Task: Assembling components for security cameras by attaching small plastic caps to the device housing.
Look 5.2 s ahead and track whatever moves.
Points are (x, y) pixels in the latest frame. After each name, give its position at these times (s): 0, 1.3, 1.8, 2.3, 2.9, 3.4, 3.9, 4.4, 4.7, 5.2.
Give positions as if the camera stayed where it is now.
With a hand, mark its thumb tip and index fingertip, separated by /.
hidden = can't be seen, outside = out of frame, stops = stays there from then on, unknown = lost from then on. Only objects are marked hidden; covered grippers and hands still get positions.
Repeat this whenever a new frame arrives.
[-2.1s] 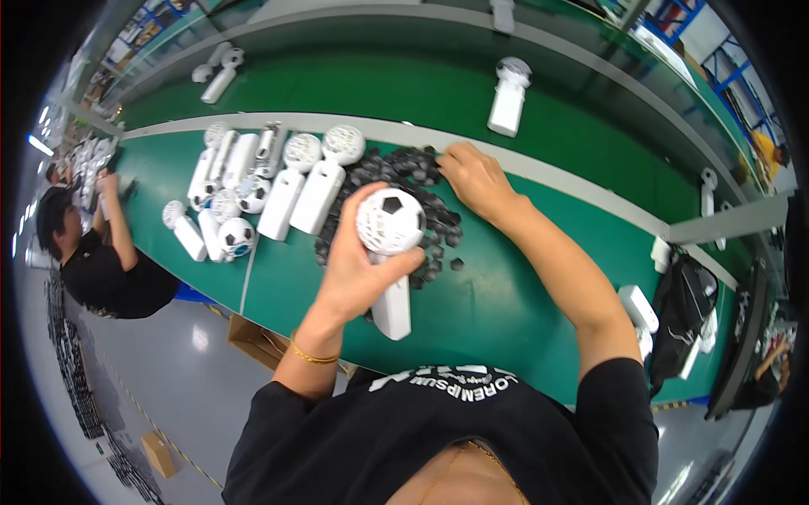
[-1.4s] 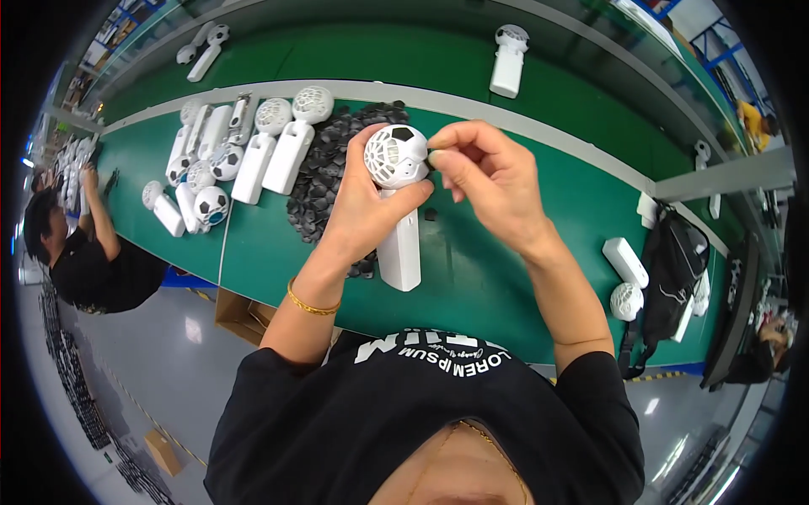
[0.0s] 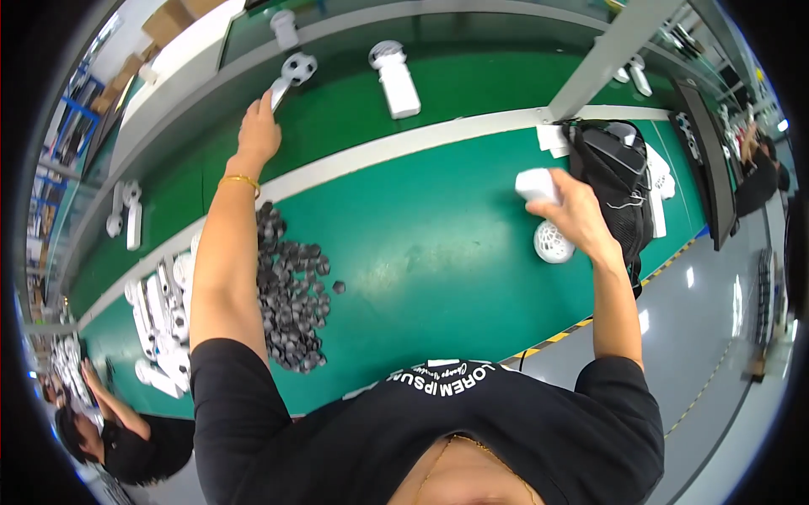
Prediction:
white soccer-ball handheld fan: (283, 85) (365, 161) stops
white soccer-ball handheld fan: (545, 210) (235, 299) (237, 296) (250, 304) (252, 306) (218, 300) (218, 297) (219, 310) (217, 308) (214, 294)
black pentagon cap: (339, 287) (341, 279) (317, 285) (298, 328) (282, 322) (270, 318) (272, 299) (267, 294) (267, 295) (261, 297)
black pentagon cap: hidden hidden hidden hidden hidden (282, 218) (279, 288) (295, 309) (292, 308) (286, 310)
left hand: (272, 125)/(267, 94) (254, 314)/(260, 281) (261, 307)/(267, 281) (272, 314)/(277, 284) (282, 318)/(277, 297) (239, 312)/(248, 288) (238, 296)/(256, 271) (240, 297)/(264, 275) (240, 300)/(264, 276) (230, 297)/(252, 276)
right hand: (538, 208)/(543, 182) (352, 276)/(356, 261) (325, 289)/(327, 280) (307, 319)/(299, 315) (306, 333)/(307, 313) (283, 218)/(277, 204) (282, 286)/(279, 282) (298, 307)/(299, 296) (293, 304)/(299, 292) (285, 209)/(276, 196)

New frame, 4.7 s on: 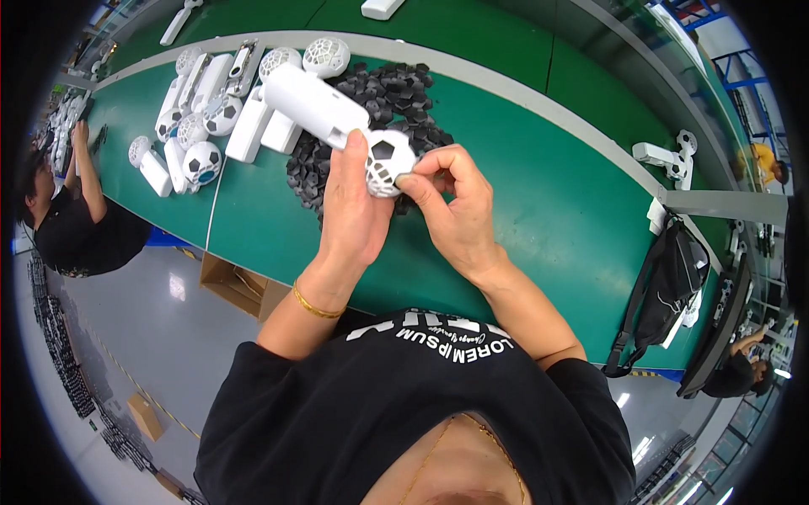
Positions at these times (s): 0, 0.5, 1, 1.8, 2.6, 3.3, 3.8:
white soccer-ball handheld fan: (336, 121) (334, 113) (328, 117) (371, 135) (392, 160) (365, 187) (381, 183)
black pentagon cap: (382, 150) (367, 148) (358, 146) hidden hidden hidden hidden
black pentagon cap: (398, 182) (382, 179) (375, 177) (412, 130) (433, 172) hidden hidden
black pentagon cap: hidden hidden (424, 78) (422, 171) hidden hidden hidden
left hand: (343, 133)/(385, 129) (332, 123)/(365, 120) (329, 125)/(364, 126) (362, 114)/(424, 114) (388, 153)/(443, 157) (402, 179)/(366, 108) (413, 169)/(387, 125)
right hand: (403, 178)/(420, 171) (431, 88)/(431, 70) (431, 90)/(432, 84) (427, 171)/(442, 168) (427, 217)/(425, 133) (428, 67)/(420, 57) (446, 78)/(455, 73)

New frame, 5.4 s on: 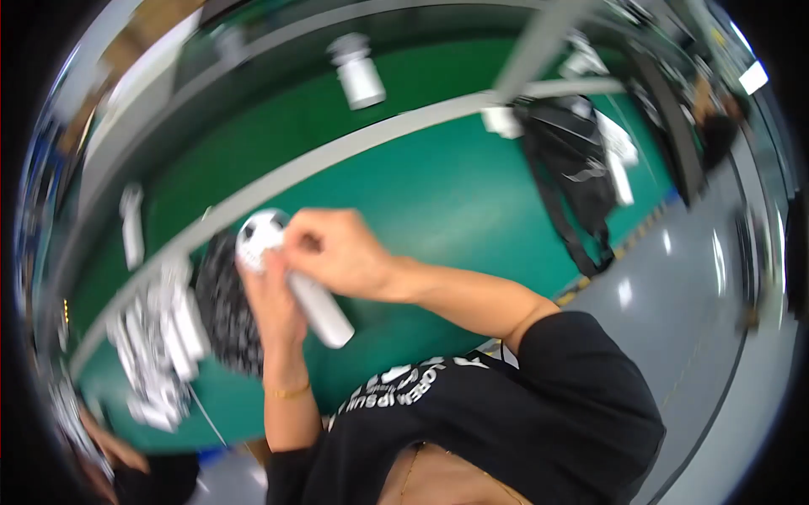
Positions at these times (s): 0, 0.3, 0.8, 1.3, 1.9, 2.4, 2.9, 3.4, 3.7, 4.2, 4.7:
white soccer-ball handheld fan: (291, 275) (271, 201) (230, 120) (224, 138) (211, 198) stops
white soccer-ball handheld fan: hidden (643, 179) (610, 169) (594, 158) (180, 342) (194, 335) (201, 324) (209, 331) (228, 339) (195, 351) (201, 350)
black pentagon cap: hidden hidden hidden hidden hidden (279, 281) (262, 338) (266, 346) (254, 351) (237, 359) (240, 358)
left hand: (275, 247)/(267, 225) (266, 154)/(257, 150) (246, 120)/(227, 95) (275, 139)/(276, 91) (197, 371)/(206, 334) (205, 355)/(223, 325) (220, 337)/(231, 311) (236, 342)/(239, 323) (251, 356)/(253, 340) (209, 364)/(223, 340) (211, 363)/(227, 338)
right hand: (293, 247)/(299, 244) (570, 122)/(568, 115) (607, 190)/(620, 177) (612, 195)/(622, 164) (283, 274)/(275, 267) (286, 279)/(282, 273) (268, 343)/(260, 337) (268, 345)/(267, 333) (276, 362)/(279, 344) (271, 281)/(257, 281) (269, 281)/(255, 282)

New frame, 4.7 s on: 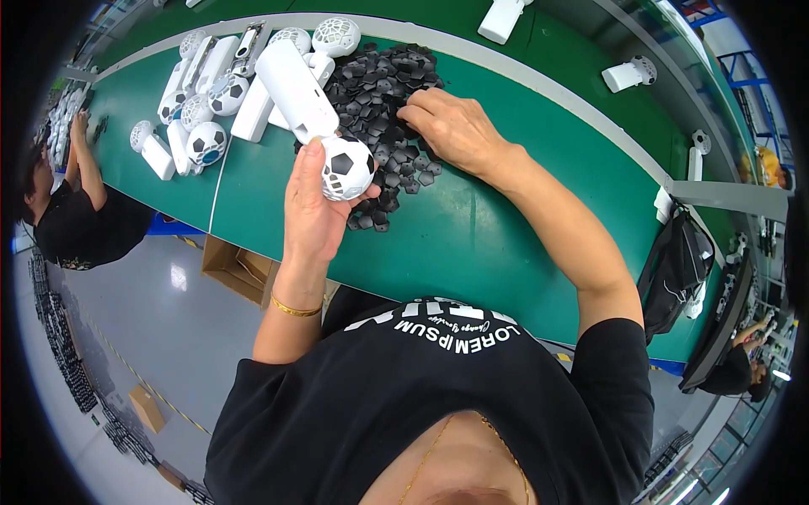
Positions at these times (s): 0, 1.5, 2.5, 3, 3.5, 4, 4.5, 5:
white soccer-ball handheld fan: (315, 119) (360, 127) (347, 140) (344, 153) (340, 159) (329, 146) (327, 142) (333, 132)
black pentagon cap: (341, 163) (373, 157) hidden hidden hidden hidden hidden hidden
black pentagon cap: hidden (385, 192) (394, 139) (388, 135) (350, 168) (354, 146) (353, 137) (367, 113)
black pentagon cap: hidden hidden (416, 170) (393, 175) (375, 179) (358, 183) (358, 175) (377, 153)
left hand: (308, 141)/(342, 133) (341, 146)/(383, 147) (334, 120)/(383, 120) (327, 127)/(388, 124) (286, 152)/(347, 129) (298, 132)/(349, 124) (297, 126)/(346, 115) (308, 108)/(361, 97)
right hand: (420, 124)/(408, 114) (421, 166)/(420, 143) (421, 170)/(427, 158) (395, 176)/(411, 170) (356, 207)/(370, 132) (453, 143)/(453, 132) (434, 143)/(434, 128) (434, 140)/(432, 133)

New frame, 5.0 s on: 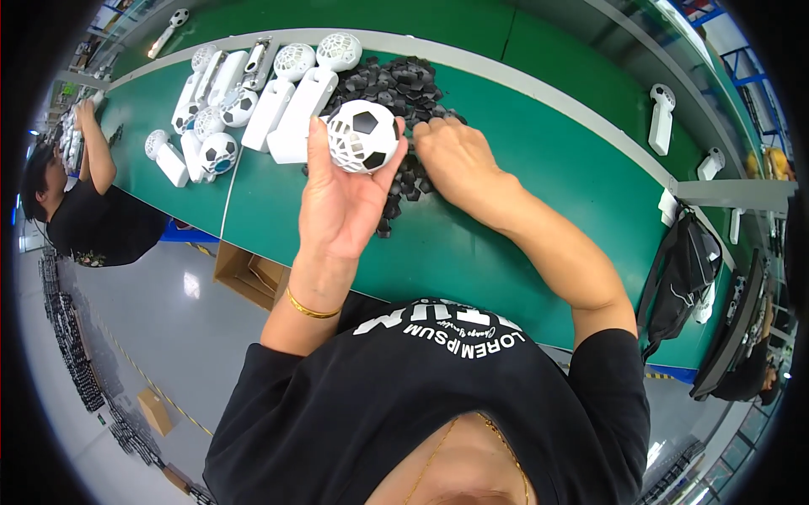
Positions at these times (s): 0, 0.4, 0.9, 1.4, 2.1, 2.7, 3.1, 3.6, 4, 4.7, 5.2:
white soccer-ball handheld fan: (329, 140) (400, 84) (574, 162) (547, 160) (570, 158) (593, 72) (576, 36) (605, 64) stops
white soccer-ball handheld fan: hidden hidden hidden hidden hidden (719, 313) (700, 288) (668, 237) (322, 169) (304, 144) (318, 145)
black pentagon cap: (364, 122) (438, 62) hidden hidden hidden hidden hidden hidden hidden hidden hidden
black pentagon cap: (374, 160) (446, 105) hidden hidden hidden hidden hidden hidden hidden hidden hidden
black pentagon cap: hidden (444, 145) (642, 93) (588, 92) (553, 115) hidden hidden hidden hidden hidden hidden
left hand: (308, 119)/(359, 107) (375, 63)/(438, 67) (534, 168)/(544, 111) (506, 116)/(502, 108) (528, 123)/(517, 106) (590, 62)/(592, 35) (542, 44)/(550, 27) (579, 251)/(570, 195) (347, 154)/(357, 129) (323, 128)/(352, 128) (334, 125)/(367, 128)
right hand: (433, 148)/(431, 141) (463, 134)/(470, 120) (656, 102)/(648, 94) (600, 96)/(597, 87) (561, 115)/(568, 103) (725, 254)/(729, 252) (690, 297)/(702, 307) (643, 257)/(674, 237) (426, 155)/(424, 138) (425, 143)/(424, 136) (379, 171)/(389, 161)

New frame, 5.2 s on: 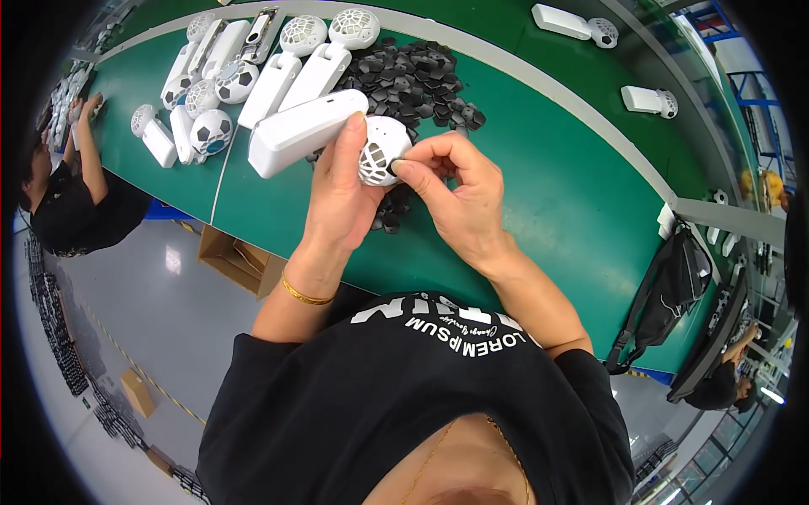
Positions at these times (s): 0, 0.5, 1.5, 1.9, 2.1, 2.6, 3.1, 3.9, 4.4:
white soccer-ball handheld fan: (331, 135) (332, 146) (355, 131) (372, 153) (370, 157) (367, 173) (353, 144) (398, 101) (423, 109)
black pentagon cap: (393, 167) (392, 174) (418, 168) hidden hidden hidden hidden hidden hidden
black pentagon cap: hidden hidden (476, 116) (429, 143) (427, 151) hidden hidden hidden hidden
black pentagon cap: hidden hidden hidden hidden hidden hidden hidden (496, 149) (479, 143)
left hand: (351, 114)/(385, 119) (346, 125)/(384, 130) (377, 112)/(409, 121) (406, 135)/(411, 129) (405, 137)/(408, 133) (429, 171)/(415, 153) (409, 141)/(403, 126) (399, 63)/(450, 70) (425, 73)/(486, 89)
right hand: (397, 169)/(409, 159) (400, 170)/(413, 165) (484, 117)/(489, 111) (438, 144)/(442, 144) (435, 148)/(441, 153) (421, 173)/(434, 177) (473, 110)/(479, 100) (501, 157)/(496, 146) (484, 151)/(489, 142)

